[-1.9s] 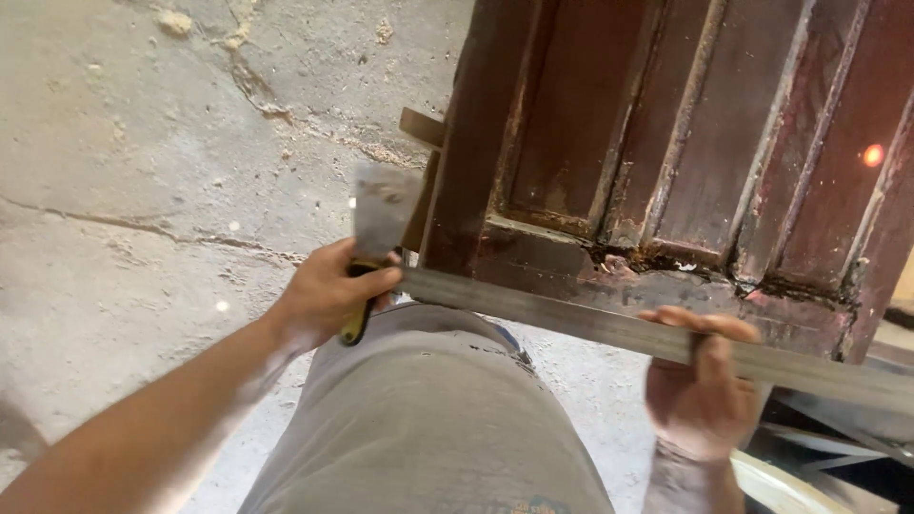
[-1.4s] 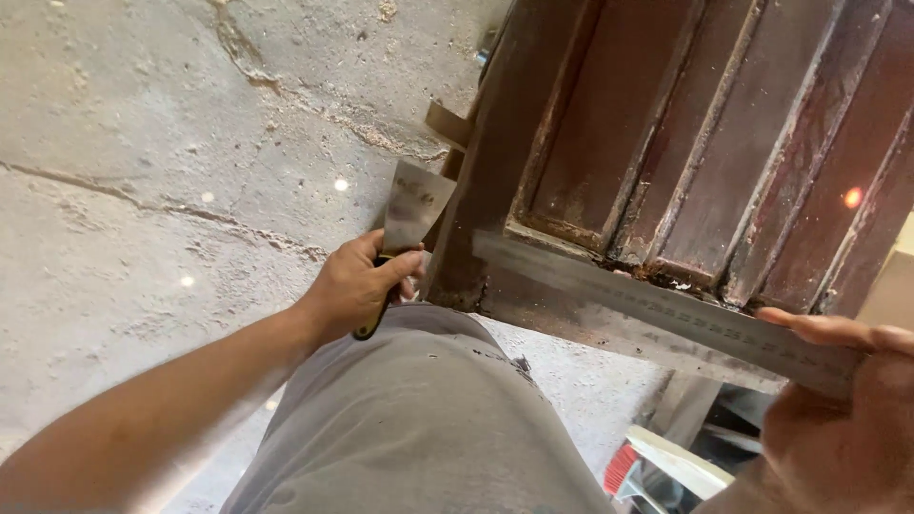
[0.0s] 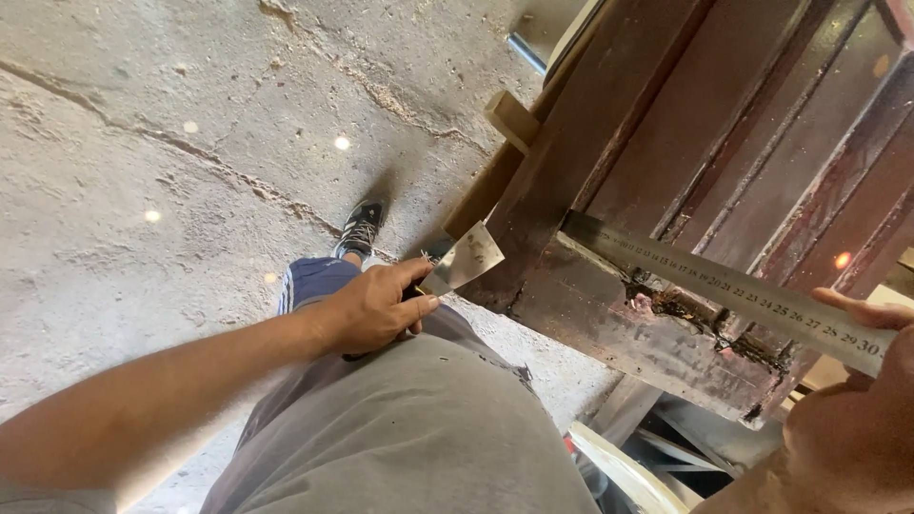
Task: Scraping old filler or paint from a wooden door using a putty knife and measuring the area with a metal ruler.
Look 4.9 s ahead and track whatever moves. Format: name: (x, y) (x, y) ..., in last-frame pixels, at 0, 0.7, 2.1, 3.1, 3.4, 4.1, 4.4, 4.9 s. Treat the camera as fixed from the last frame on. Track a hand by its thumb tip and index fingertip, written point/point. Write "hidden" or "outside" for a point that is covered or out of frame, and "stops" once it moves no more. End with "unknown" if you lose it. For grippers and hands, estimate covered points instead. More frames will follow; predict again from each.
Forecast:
putty knife with black and yellow handle: (431, 284) (431, 277) (483, 242) (494, 227) (497, 228) (506, 233) (496, 206) (503, 200)
long metal ruler: (828, 331) (822, 332) (788, 321) (782, 297) (770, 292) (759, 303) (722, 285) (682, 266)
left hand: (436, 300)/(439, 276) (441, 293)/(444, 292) (483, 238)/(457, 244) (497, 228)/(467, 221) (497, 228)/(471, 221) (502, 228)/(479, 214) (474, 209)/(482, 191) (461, 198)/(473, 205)
right hand: (852, 390)/(834, 329) (906, 330)/(833, 327) (778, 367)/(790, 276) (691, 237)/(672, 229) (623, 229)/(617, 210) (614, 232)/(604, 219) (608, 225)/(600, 215) (607, 223)/(602, 214)

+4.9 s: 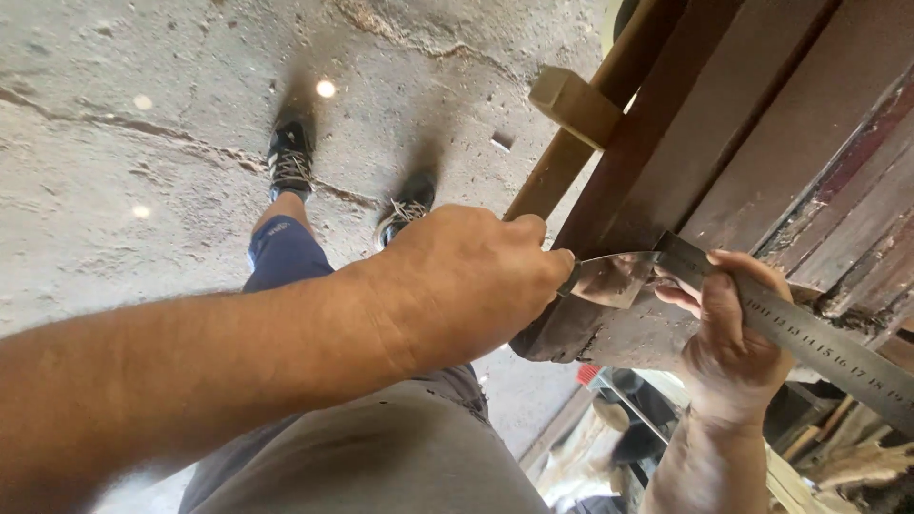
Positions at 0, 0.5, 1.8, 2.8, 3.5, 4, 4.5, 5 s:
putty knife with black and yellow handle: (574, 277) (557, 280) (567, 280) (560, 278) (561, 282) (569, 294) (578, 297) (582, 301)
long metal ruler: (857, 371) (850, 351) (833, 353) (890, 411) outside outside outside outside
left hand: (511, 278)/(529, 282) (482, 287)/(522, 274) (377, 317)/(457, 240) (482, 293)/(530, 267) (535, 294)/(535, 276) (538, 302)/(543, 279) (545, 308)/(548, 283) (548, 312)/(556, 283)

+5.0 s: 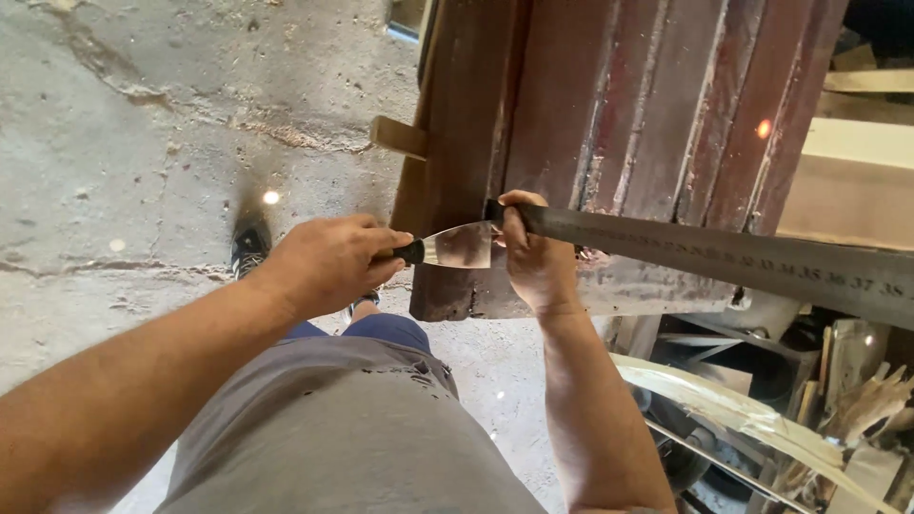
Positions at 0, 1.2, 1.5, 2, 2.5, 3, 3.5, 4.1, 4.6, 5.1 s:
putty knife with black and yellow handle: (423, 251) (415, 248) (412, 248) (408, 238) (388, 225) (382, 221) (405, 215) stops
long metal ruler: (764, 264) (695, 244) (667, 243) (598, 229) (602, 224) (591, 222) (561, 213) (549, 211) (554, 210) (558, 210)
left hand: (397, 262)/(404, 245) (393, 254)/(402, 241) (391, 252)/(400, 238) (376, 242)/(387, 253) (323, 333)/(359, 263) (334, 311)/(356, 250) (370, 254)/(383, 261) (371, 256)/(387, 266) (380, 257)/(393, 265) (377, 255)/(387, 260)
right hand: (510, 212)/(502, 205) (507, 209)/(498, 201) (507, 209)/(500, 202) (504, 204)/(494, 198) (510, 204)/(499, 196) (510, 207)/(498, 198) (518, 203)/(508, 202) (511, 207)/(510, 198) (515, 207)/(515, 199) (520, 210)/(519, 197)

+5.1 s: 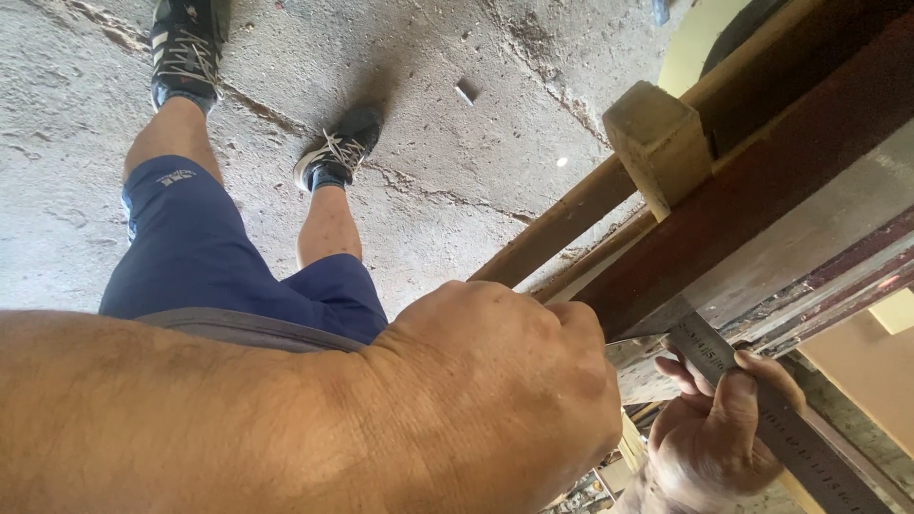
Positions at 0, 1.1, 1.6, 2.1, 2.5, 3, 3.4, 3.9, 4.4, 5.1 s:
putty knife with black and yellow handle: (617, 350) (620, 358) (600, 363) (607, 363) stops
long metal ruler: (831, 477) (858, 500) outside outside (859, 507) (850, 504) (844, 499) (839, 497) stops
left hand: (530, 402)/(532, 403) (525, 389)/(540, 391) (517, 383)/(570, 336) (525, 384)/(579, 334) (376, 406)/(507, 375) (349, 432)/(489, 349) (369, 442)/(489, 370) (374, 441)/(494, 390) (422, 415)/(510, 396) (475, 400)/(522, 400)

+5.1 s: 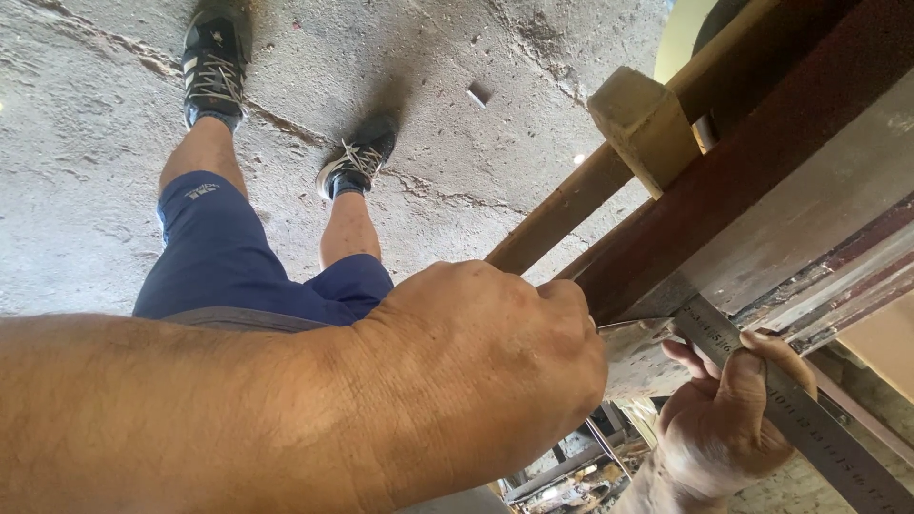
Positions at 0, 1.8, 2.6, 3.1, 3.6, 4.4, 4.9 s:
putty knife with black and yellow handle: (608, 336) (608, 350) (575, 461) (285, 435) (291, 449) outside (545, 441)
long metal ruler: (850, 467) (867, 498) outside outside outside (722, 368) (713, 331)
left hand: (478, 376)/(522, 374) (339, 249)/(470, 299) (509, 474)/(561, 444) (217, 491)/(254, 407) outside/(243, 428) outside (498, 494)/(482, 466)
right hand: (743, 356)/(742, 350) (745, 356)/(745, 356) outside outside outside (505, 475)/(485, 462) (494, 483)/(475, 461)

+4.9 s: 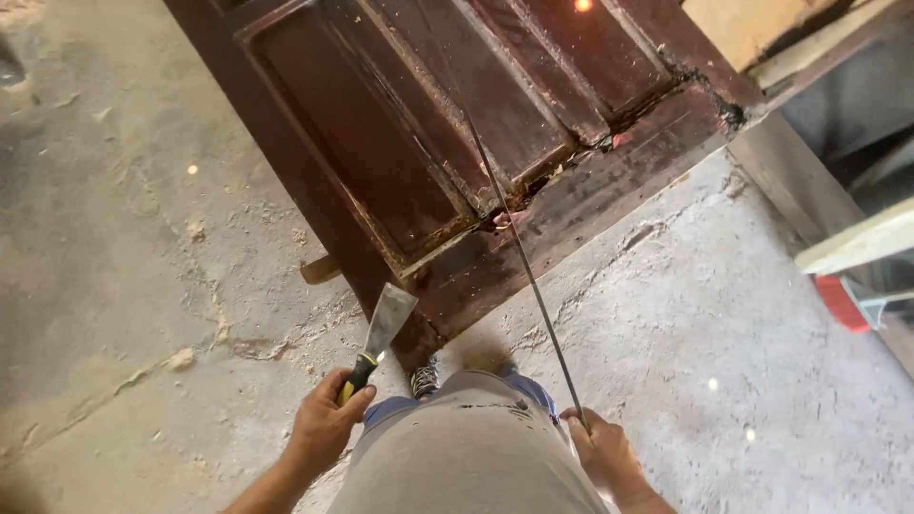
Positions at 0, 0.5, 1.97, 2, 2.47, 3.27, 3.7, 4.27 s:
putty knife with black and yellow handle: (370, 356) (340, 336) (335, 307) (335, 307) (343, 290) (420, 251) (414, 271) (385, 287)
long metal ruler: (504, 207) (469, 178) (490, 188) (493, 186) (524, 180) (544, 87) (553, 43) (547, 67)
left hand: (372, 391)/(370, 390) (337, 366)/(337, 363) (326, 337)/(328, 335) (326, 336)/(328, 334) (335, 318)/(338, 315) (422, 277)/(418, 277) (416, 300)/(412, 300) (390, 313)/(386, 314)
right hand: (573, 420)/(560, 423) (552, 427)/(549, 419) (566, 433)/(566, 439) (567, 433)/(569, 438) (585, 417)/(587, 428) unknown

